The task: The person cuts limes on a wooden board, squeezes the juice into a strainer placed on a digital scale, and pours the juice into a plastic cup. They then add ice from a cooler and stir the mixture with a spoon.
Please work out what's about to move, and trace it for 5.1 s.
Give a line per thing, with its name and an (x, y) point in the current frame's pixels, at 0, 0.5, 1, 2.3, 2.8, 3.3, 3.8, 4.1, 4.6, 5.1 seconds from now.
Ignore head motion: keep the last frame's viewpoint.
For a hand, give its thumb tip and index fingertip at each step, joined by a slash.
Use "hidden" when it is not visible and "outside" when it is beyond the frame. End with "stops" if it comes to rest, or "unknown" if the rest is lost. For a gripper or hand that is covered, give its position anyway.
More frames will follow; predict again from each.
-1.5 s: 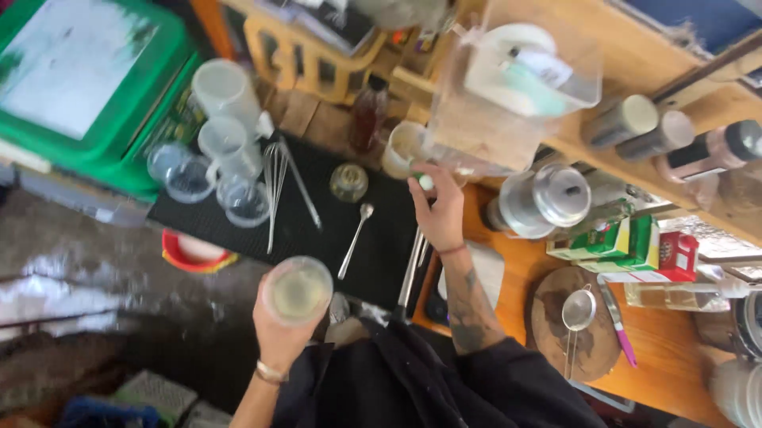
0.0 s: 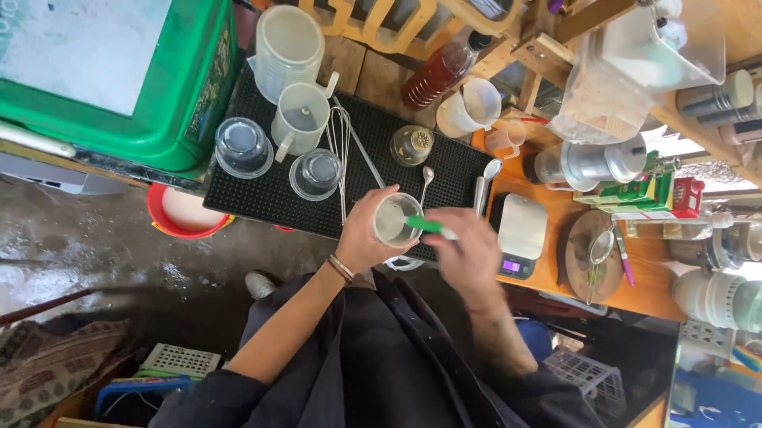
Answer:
clear plastic cup with pale juice: (396, 220) (395, 221) (394, 220) (391, 217) (393, 218) (412, 209) (401, 207) (311, 267) outside outside
green-handled stirrer: (421, 224) (406, 221) (415, 220) (410, 218) (418, 223) (489, 240) (573, 191) (505, 133) (466, 124) (466, 124)
green cooler lid with white label: (86, 59) (86, 59) (86, 59) (86, 59) (86, 59) (86, 59) (86, 59) (86, 59) (39, 3) outside
left hand: (419, 242)/(400, 186) (415, 236)/(399, 192) (413, 235)/(399, 195) (410, 241)/(397, 196) (412, 243)/(397, 196) (429, 230)/(412, 182) (423, 230)/(397, 181) (347, 281)/(312, 233) (5, 295)/outside outside
right hand: (422, 232)/(426, 212) (414, 220)/(413, 211) (417, 220)/(416, 214) (413, 221)/(411, 217) (429, 224)/(425, 220) (530, 257)/(518, 239) (632, 226)/(613, 219) (515, 136)/(534, 127) (139, 81)/(197, 68) outside

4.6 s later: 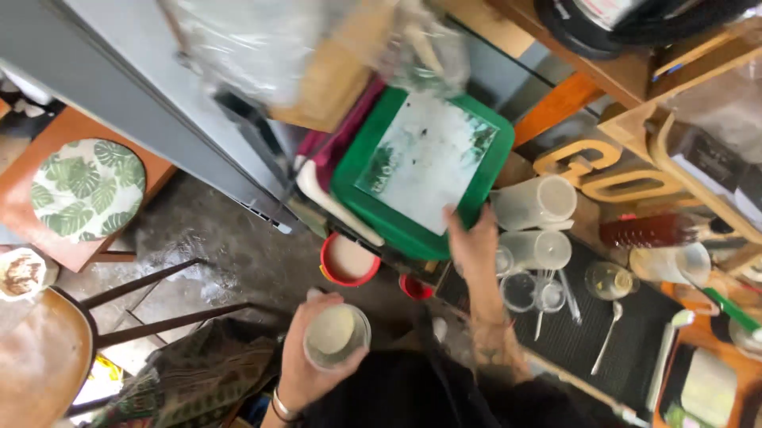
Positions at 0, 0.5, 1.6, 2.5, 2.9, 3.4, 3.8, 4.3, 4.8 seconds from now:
clear plastic cup with pale juice: (336, 335) (290, 309) (314, 306) (351, 259) (348, 264) (346, 273) (354, 264) (361, 258) (365, 266)
green cooler lid with white label: (423, 164) (387, 132) (373, 131) (373, 131) (373, 131) (373, 131) (373, 131) (373, 131) (373, 141)
metal ice scoop: hidden hidden (379, 192) (398, 219) (427, 201) (394, 192) (412, 198) (404, 234) hidden
left hand: (367, 349)/(341, 304) (322, 321)/(290, 277) (342, 317)/(309, 277) (377, 275)/(348, 238) (374, 280)/(342, 243) (372, 288)/(338, 254) (379, 280)/(348, 242) (388, 275)/(357, 235) (391, 288)/(360, 242)
right hand: (449, 211)/(475, 201) (415, 124)/(414, 145) (384, 180)/(386, 178) (417, 201)/(442, 208) (442, 172)/(461, 180) (411, 182)/(421, 192) (431, 190)/(439, 193) (420, 209)/(445, 211) (369, 133)/(411, 115)

